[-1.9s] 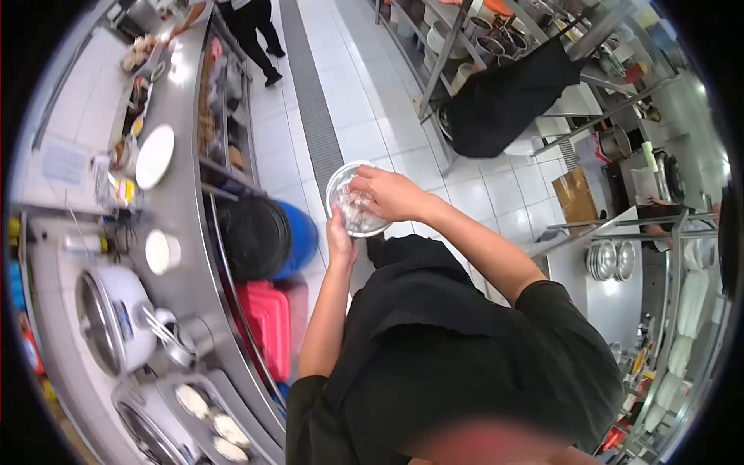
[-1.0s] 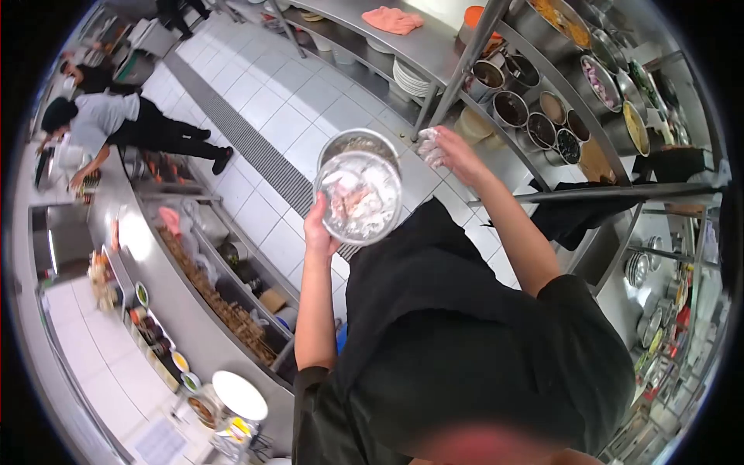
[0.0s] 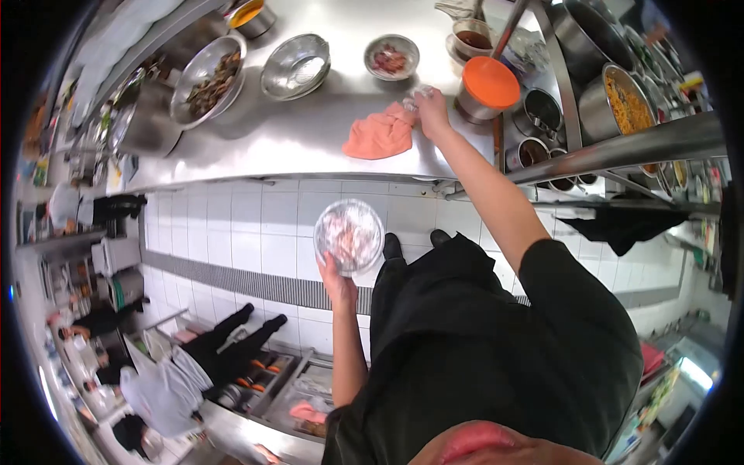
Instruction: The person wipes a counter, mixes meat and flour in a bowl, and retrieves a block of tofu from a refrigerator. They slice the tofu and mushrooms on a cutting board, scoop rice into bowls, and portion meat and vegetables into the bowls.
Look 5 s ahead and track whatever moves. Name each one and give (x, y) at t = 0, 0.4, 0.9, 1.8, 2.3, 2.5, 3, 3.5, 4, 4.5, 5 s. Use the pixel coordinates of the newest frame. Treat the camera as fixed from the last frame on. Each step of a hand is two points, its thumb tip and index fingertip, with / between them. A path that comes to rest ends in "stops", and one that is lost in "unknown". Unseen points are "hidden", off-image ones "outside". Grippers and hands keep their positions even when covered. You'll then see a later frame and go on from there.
steel bowl of floured pale meat: (349, 236) (360, 92) (356, 48) stops
salmon-pink cloth: (379, 134) (385, 132) (389, 133) (387, 132) (389, 133) (389, 133) (402, 132) (391, 144) stops
left hand: (325, 252)/(325, 239) (348, 94)/(346, 92) (388, 123)/(387, 111) (388, 123)/(388, 114) (391, 122)/(390, 114) (394, 124)/(391, 114) (415, 139)/(405, 122) (682, 234)/(684, 231) (675, 157)/(673, 152) (676, 158)/(676, 148) (670, 133)/(666, 129)
right hand: (414, 92)/(419, 88) (486, 214)/(488, 210) (521, 174)/(520, 173) (517, 177)/(516, 174) (516, 172)/(515, 169) (517, 181)/(516, 177) (508, 369)/(509, 371) (564, 367)/(567, 364) (615, 322)/(616, 319) (680, 212)/(681, 211) (673, 185)/(675, 186)

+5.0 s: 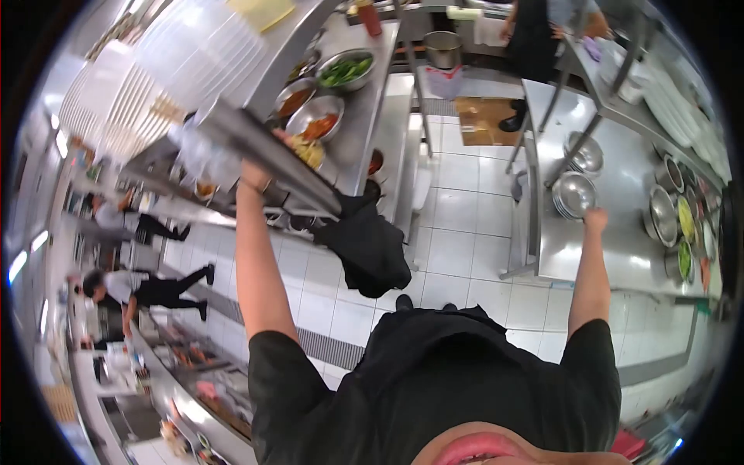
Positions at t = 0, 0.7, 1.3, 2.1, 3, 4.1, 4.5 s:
salmon-pink cloth: (227, 209) (227, 209) (227, 209) (227, 209) (227, 204) (260, 198) (260, 198)
small shallow steel bowl: (575, 193) (575, 237) (317, 323) (221, 220) (260, 145) (260, 145) hidden
pinch of yellow vegetable strips: (286, 138) (260, 170) (280, 316) (224, 220) (266, 143) (266, 143) hidden
perforated steel colander: (209, 166) (209, 166) (209, 166) (209, 166) (209, 166) (216, 234) (257, 296)
left hand: (286, 142)/(286, 142) (249, 183)/(248, 179) (267, 324)/(267, 320) (198, 326)/(197, 325) (194, 229)/(197, 228) (208, 239)/(215, 229) (244, 283)/(254, 276)
right hand: (588, 208)/(594, 209) (594, 252)/(598, 253) (332, 321)/(333, 318) (227, 226)/(230, 223) (227, 210)/(231, 205) (247, 282)/(254, 277) (278, 368)/(290, 367)

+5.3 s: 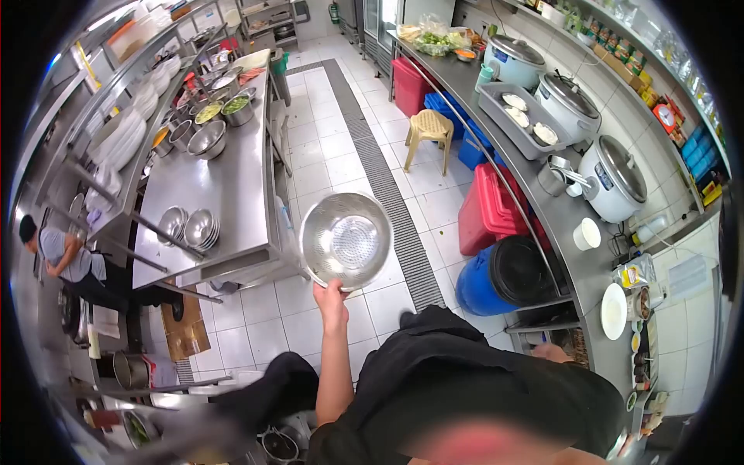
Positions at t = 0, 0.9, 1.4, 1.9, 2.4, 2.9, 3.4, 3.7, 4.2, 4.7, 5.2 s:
perforated steel colander: (346, 241) (219, 183) (177, 186) stops
crumpled orange cloth: (250, 76) (250, 76) (250, 76) (250, 76) (250, 74) (275, 56) (250, 85) (251, 84) (250, 84) (251, 63) (245, 62)
flour-smeared steel mixing bowl: hidden hidden (233, 73) (233, 73) (233, 73) (233, 73) (233, 76) (230, 70) (219, 67) stops
left hand: (339, 282)/(331, 267) (232, 187)/(236, 191) (213, 166)/(212, 175) (263, 69)/(256, 66) (259, 66)/(252, 67) (271, 49)/(272, 48) (255, 76)/(248, 77) (262, 73)/(252, 74) (250, 74)/(247, 77) (247, 54)/(244, 52) (253, 51)/(246, 48)
right hand: (535, 349)/(536, 351) (381, 124)/(381, 121) (423, 175)/(426, 179) (368, 94)/(368, 92) (326, 54)/(326, 54) (298, 49)/(299, 51) (241, 69)/(243, 71) (239, 63)/(240, 62) (232, 59)/(234, 61) (245, 49)/(243, 53) (243, 54)/(241, 58)

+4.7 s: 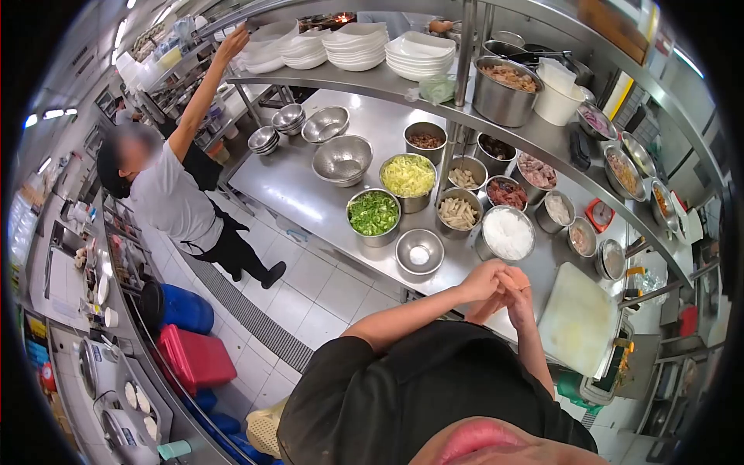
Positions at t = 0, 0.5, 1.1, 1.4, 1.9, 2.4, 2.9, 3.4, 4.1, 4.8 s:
crumpled orange cloth: (500, 293) (513, 283) (487, 262) (511, 289) (511, 299) (514, 307) (516, 307) (523, 299) stops
flour-smeared steel mixing bowl: (611, 259) (611, 259) (611, 259) (611, 259) (611, 259) (611, 259) (611, 259) (611, 259) (613, 258) (567, 238)
left hand: (499, 282)/(514, 278) (498, 299)/(517, 282) (485, 278)/(494, 262) (480, 306)/(506, 283) (459, 279)/(472, 264) (374, 273)/(377, 261) (413, 260)/(415, 251) (394, 272)/(395, 264) (393, 280)/(387, 271) (495, 260)/(493, 249)
right hand: (509, 278)/(505, 268) (513, 273)/(499, 262) (509, 285)/(504, 277) (524, 285)/(512, 280) (501, 292)/(507, 286) (500, 300)/(509, 288) (501, 303)/(511, 288) (511, 296)/(521, 283) (612, 266)/(617, 281) (591, 252)/(592, 242)

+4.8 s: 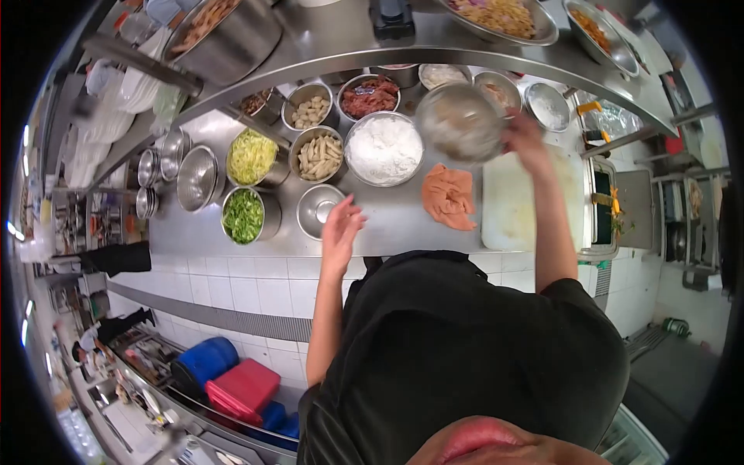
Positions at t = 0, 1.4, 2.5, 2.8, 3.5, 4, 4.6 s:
flour-smeared steel mixing bowl: (460, 122) (343, 141) (319, 179) (383, 149) hidden hidden hidden
handful of red meat slices: hidden (325, 121) (300, 198) (371, 159) hidden hidden hidden
left hand: (358, 217)/(354, 201) (333, 169)/(315, 145) (317, 214)/(294, 188) (344, 194)/(320, 166) (302, 302)/(293, 291) (296, 299)/(291, 290) (308, 297)/(297, 286)
right hand: (502, 131)/(499, 114) (317, 92)/(317, 89) (312, 193)/(300, 187) (411, 138)/(405, 118) (528, 23)/(528, 22) (533, 28)/(534, 28) (536, 33)/(541, 30)

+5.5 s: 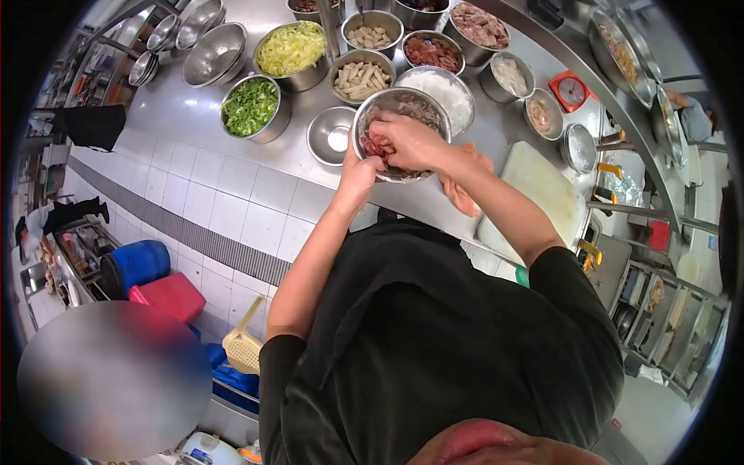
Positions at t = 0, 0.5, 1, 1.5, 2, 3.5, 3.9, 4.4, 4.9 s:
flour-smeared steel mixing bowl: (402, 134) (364, 144) (373, 148) (325, 157) (170, 208) (63, 187) (59, 173) (59, 165) (53, 147)
handful of red meat slices: (377, 144) (355, 152) (361, 153) (314, 163) (166, 227) (66, 189) (63, 173) (61, 166) (46, 141)
left hand: (381, 161)/(375, 126) (352, 172)/(338, 143) (358, 182)/(344, 148) (309, 196)/(297, 154) (176, 239)/(162, 217) (69, 196)/(61, 199) (62, 181)/(56, 182) (61, 172)/(56, 173) (53, 153)/(53, 150)
right hand: (387, 156)/(375, 135) (435, 119)/(431, 113) (403, 133)/(398, 123) (332, 153)/(333, 148) (175, 237)/(161, 222) (64, 197)/(66, 185) (62, 179)/(64, 167) (60, 170)/(60, 168) (45, 141)/(46, 140)

